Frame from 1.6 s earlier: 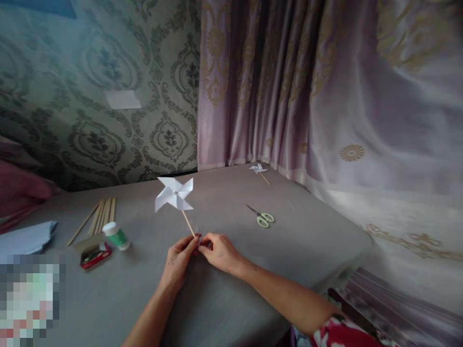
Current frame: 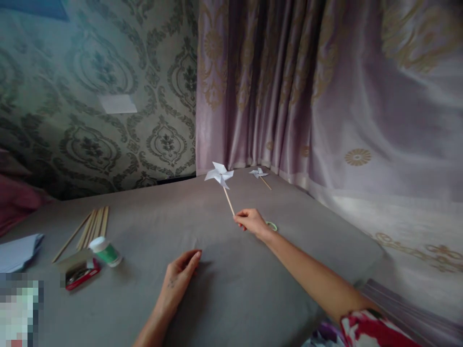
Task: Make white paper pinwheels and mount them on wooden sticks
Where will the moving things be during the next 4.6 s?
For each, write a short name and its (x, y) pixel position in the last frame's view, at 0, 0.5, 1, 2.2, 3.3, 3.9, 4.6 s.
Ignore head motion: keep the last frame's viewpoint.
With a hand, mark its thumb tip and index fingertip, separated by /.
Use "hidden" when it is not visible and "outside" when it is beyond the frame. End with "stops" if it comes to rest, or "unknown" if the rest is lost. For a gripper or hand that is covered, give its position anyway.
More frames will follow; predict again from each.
white paper pinwheel on a wooden stick: (222, 181) (247, 178) (247, 178) (247, 178) (244, 177) (244, 177) (239, 180)
left hand: (203, 254)/(204, 252) (206, 255)/(207, 256) (206, 257)/(208, 259) (208, 257)/(209, 261) (207, 257)/(209, 260) (207, 257)/(209, 260) (205, 253)/(206, 256)
right hand: (235, 218)/(234, 220) (255, 195)/(258, 195) (253, 190)/(257, 189) (253, 196)/(252, 194) (253, 196)/(252, 195) (253, 194)/(253, 194) (246, 193)/(248, 194)

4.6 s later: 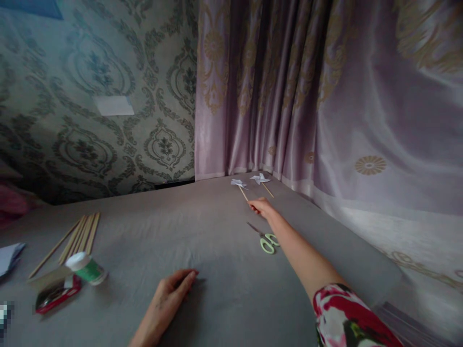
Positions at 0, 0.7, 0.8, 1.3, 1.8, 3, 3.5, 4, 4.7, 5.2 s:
white paper pinwheel on a wooden stick: (239, 186) (159, 232) (157, 234) (182, 242) (197, 248) (183, 229) (192, 221) (237, 192) (245, 181) (244, 180)
left hand: (198, 273)/(200, 274) (195, 249)/(198, 246) (196, 251)/(199, 246) (213, 261)/(217, 257) (221, 266)/(224, 263) (201, 255)/(201, 251) (201, 253)/(200, 249) stops
right hand: (246, 200)/(248, 201) (202, 270)/(205, 273) (202, 260)/(206, 262) (206, 238)/(210, 243) (228, 222)/(233, 227) (202, 270)/(206, 273) (204, 263)/(207, 269) (243, 216)/(245, 219) (249, 198)/(253, 196) (248, 192)/(251, 190)

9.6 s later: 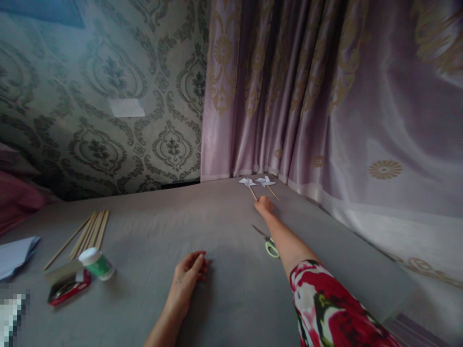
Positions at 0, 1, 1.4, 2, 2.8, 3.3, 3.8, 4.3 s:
square sheet of white paper: (14, 255) (14, 255) (14, 255) (14, 255) (9, 264) (6, 264) outside (16, 210)
left hand: (207, 253)/(206, 253) (208, 257)/(208, 256) (209, 263)/(213, 261) (70, 264)/(81, 256) (32, 258)/(16, 262) (35, 262)/(9, 268) outside outside
right hand: (259, 204)/(258, 202) (265, 218)/(263, 216) (246, 243)/(244, 240) (202, 276)/(209, 283) (203, 276)/(211, 284) (201, 276)/(210, 285) stops

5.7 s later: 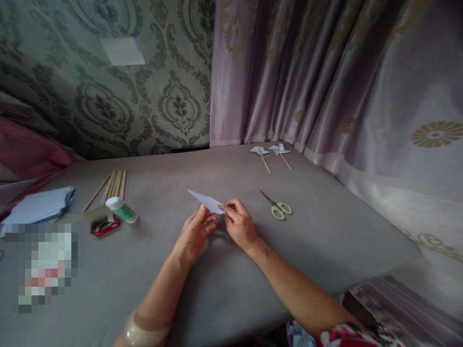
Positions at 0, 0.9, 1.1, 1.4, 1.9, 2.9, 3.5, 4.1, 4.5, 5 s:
square sheet of white paper: (208, 201) (208, 208) (194, 202) (192, 199) (185, 199) (182, 183) (179, 183) (182, 186) stops
scissors with light green handles: (276, 206) (276, 206) (276, 206) (275, 206) (277, 208) (225, 199) (219, 223) (214, 227) stops
left hand: (206, 206)/(211, 208) (217, 217)/(211, 214) (206, 211)/(197, 215) (206, 210)/(198, 213) (200, 207)/(193, 214) (197, 197)/(193, 205) (193, 198)/(192, 206) (198, 199)/(198, 207) stops
right hand: (229, 211)/(217, 207) (241, 204)/(231, 199) (264, 202)/(261, 202) (274, 214)/(279, 213) (279, 216)/(285, 220) (217, 209)/(221, 211) (209, 231)/(219, 236) (204, 234)/(219, 239) stops

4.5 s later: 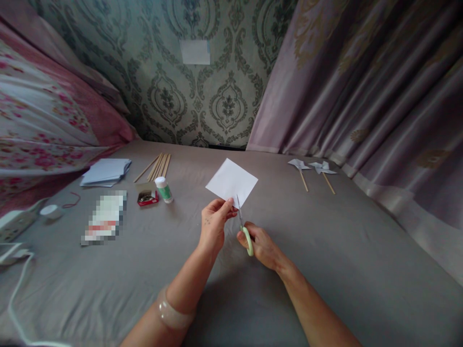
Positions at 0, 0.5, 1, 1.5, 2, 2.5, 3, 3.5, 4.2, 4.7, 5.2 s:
square sheet of white paper: (231, 182) (232, 183) (231, 182) (231, 181) (239, 184) (238, 186) (238, 186) (239, 187) (245, 194) (247, 200) (259, 191)
scissors with light green handles: (244, 228) (244, 228) (242, 227) (243, 227) (247, 224) (245, 224) (244, 224) (244, 226) (284, 205) (276, 209) (284, 210)
left hand: (235, 199)/(232, 206) (236, 199)/(233, 206) (235, 199)/(232, 205) (236, 199)/(233, 207) (241, 202)/(238, 210) (238, 200)/(235, 209) (237, 200)/(234, 209) (236, 200)/(232, 208) (235, 205)/(236, 206) (235, 203)/(235, 205) (252, 210)/(248, 214)
right hand: (235, 232)/(246, 242) (233, 233)/(246, 241) (231, 235)/(245, 242) (233, 233)/(245, 242) (236, 230)/(248, 240) (235, 232)/(246, 239) (234, 231)/(245, 239) (233, 234)/(244, 240) (268, 204)/(270, 216) (259, 213)/(264, 217) (265, 210)/(268, 217)

